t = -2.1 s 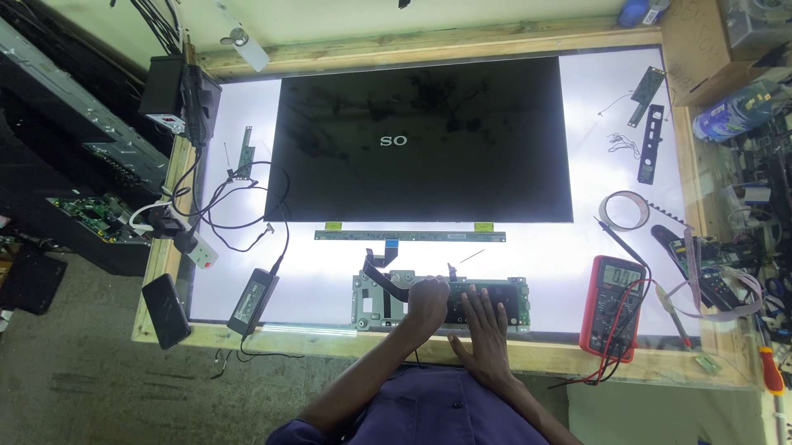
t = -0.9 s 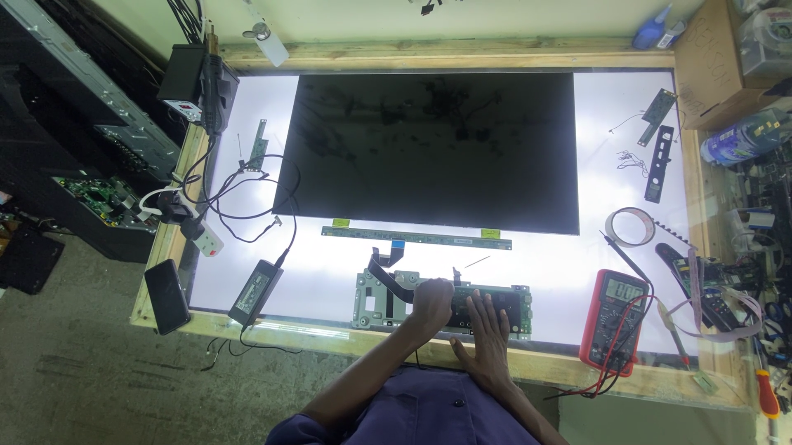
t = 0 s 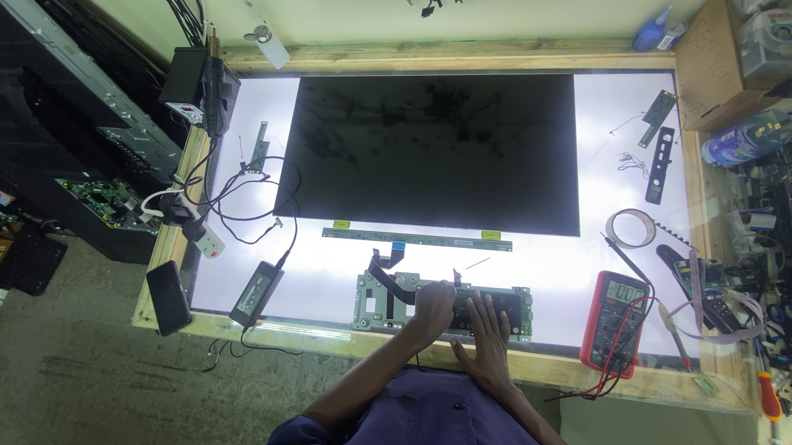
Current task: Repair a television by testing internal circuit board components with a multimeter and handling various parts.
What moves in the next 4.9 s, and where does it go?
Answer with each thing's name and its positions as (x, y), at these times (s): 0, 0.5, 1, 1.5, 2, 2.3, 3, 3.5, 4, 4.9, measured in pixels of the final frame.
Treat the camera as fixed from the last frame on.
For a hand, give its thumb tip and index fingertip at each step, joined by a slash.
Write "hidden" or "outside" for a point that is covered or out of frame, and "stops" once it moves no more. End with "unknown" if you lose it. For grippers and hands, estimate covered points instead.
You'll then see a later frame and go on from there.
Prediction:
black power adapter cord with plug: (434, 300) (435, 300) (436, 301) (436, 302) (436, 303) (436, 303) (432, 307) (379, 315) (356, 321) (340, 319)
left hand: (444, 300)/(444, 306) (447, 300)/(446, 304) (447, 302)/(446, 306) (450, 300)/(448, 305) (447, 301)/(446, 306) (446, 301)/(444, 304) (452, 298)/(445, 297) (391, 312)/(390, 324) (367, 314)/(361, 321) (349, 309)/(352, 320)
right hand: (453, 338)/(467, 300) (452, 339)/(467, 301) (451, 340)/(466, 301) (452, 341)/(465, 301) (452, 342)/(464, 302) (454, 341)/(463, 302) (452, 342)/(462, 299) (452, 347)/(457, 308) (449, 349)/(453, 310) (395, 244)/(396, 243)

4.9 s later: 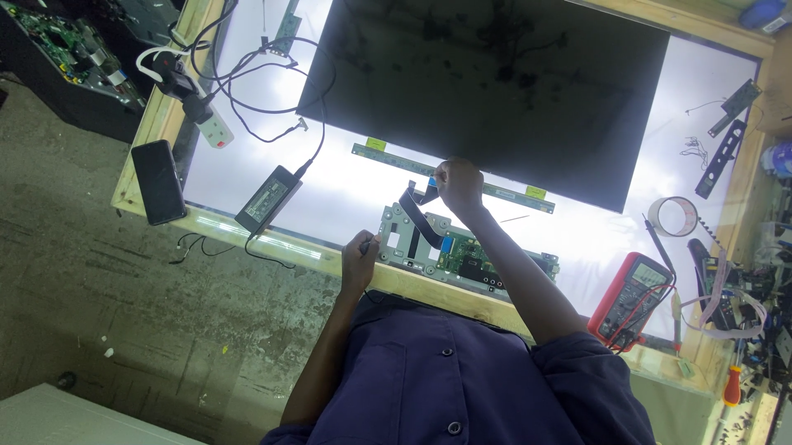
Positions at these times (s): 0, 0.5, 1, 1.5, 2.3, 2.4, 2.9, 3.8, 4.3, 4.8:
black power adapter cord with plug: (365, 246) (366, 246) (367, 247) (367, 248) (367, 249) (369, 250) (368, 251) (368, 248) (368, 250) (360, 264)
right hand: (437, 178)/(437, 177) (438, 179)/(437, 179) (440, 197)/(439, 190) (441, 192)/(443, 198) (442, 192)/(443, 198) (442, 190)/(443, 198) (443, 185)/(442, 198) (472, 229)/(474, 213) (481, 293)/(492, 241) (479, 289)/(485, 258)

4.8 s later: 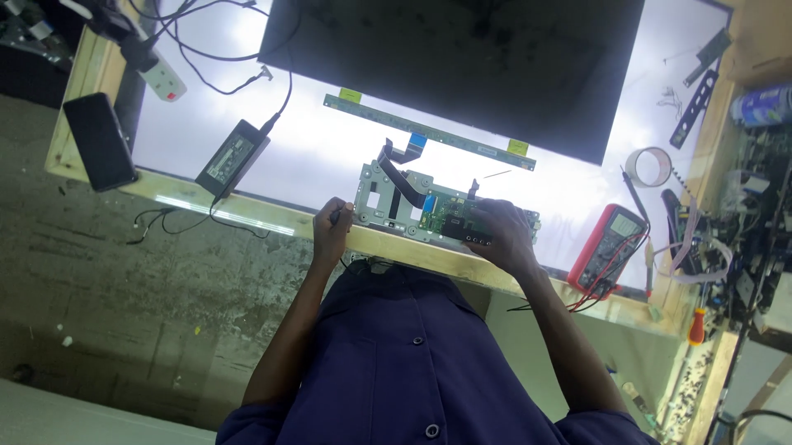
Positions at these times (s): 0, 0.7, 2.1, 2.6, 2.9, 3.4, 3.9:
green circuit board on metal plate with ribbon cable: (444, 214) (452, 218) (291, 233) (160, 232) (74, 231) outside outside
black power adapter cord with plug: (335, 215) (337, 326) outside outside outside hidden hidden
left hand: (348, 197)/(352, 212) (341, 305)/(355, 319) outside outside (15, 307)/outside outside outside
right hand: (461, 237)/(467, 204) (489, 253)/(489, 226) (410, 367)/(402, 351) unknown

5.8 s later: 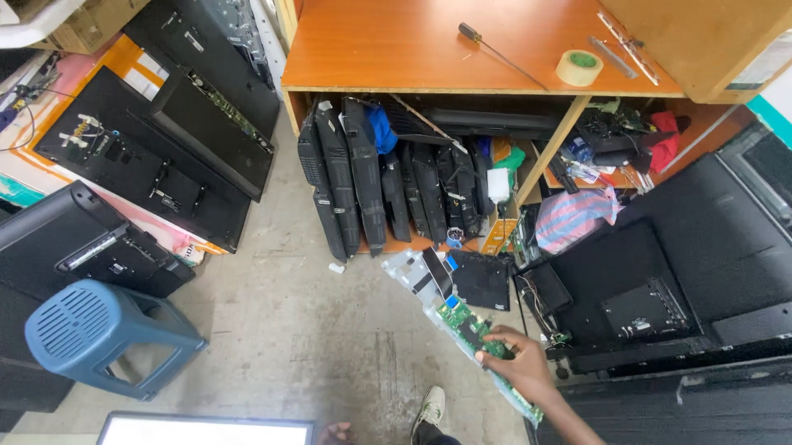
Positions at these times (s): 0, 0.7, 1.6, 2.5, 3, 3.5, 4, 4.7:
green circuit board on metal plate with ribbon cable: (462, 324) (443, 133) (425, 132) (407, 150) (401, 159) (398, 143) (397, 136) (423, 140)
black plastic TV casing: (427, 192) (427, 192) (427, 192) (427, 192) (427, 192) (407, 183) (413, 190) (439, 205)
left hand: (352, 420)/(359, 429) (364, 256)/(370, 255) (343, 191)/(349, 191) (346, 188)/(351, 188) (373, 159)/(375, 162) (391, 126)/(391, 132) (391, 140)/(392, 144) (428, 170)/(430, 168)
right hand: (479, 355)/(482, 338) (451, 120)/(454, 117) (408, 102)/(428, 105) (386, 109)/(407, 108) (388, 116)/(408, 114) (392, 99)/(406, 97) (401, 99)/(411, 96) (420, 105)/(425, 103)

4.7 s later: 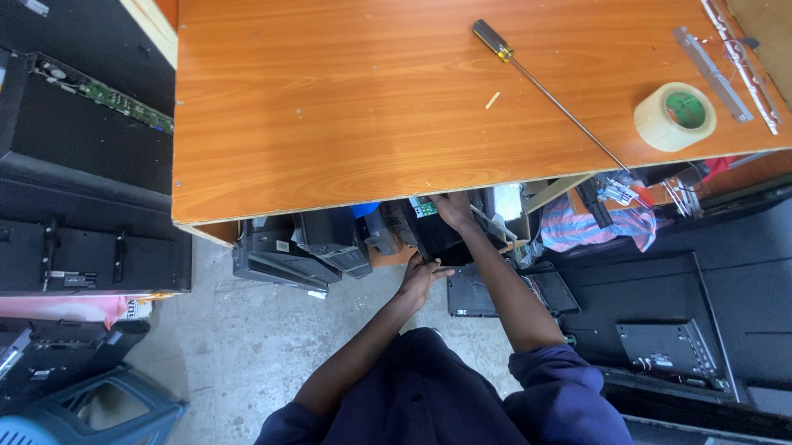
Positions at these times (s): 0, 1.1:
green circuit board on metal plate with ribbon cable: (423, 206) (496, 185)
black plastic TV casing: (438, 237) (492, 201)
left hand: (438, 261)/(439, 251) (514, 231)/(511, 225)
right hand: (423, 190)/(429, 176) (553, 376)/(563, 363)

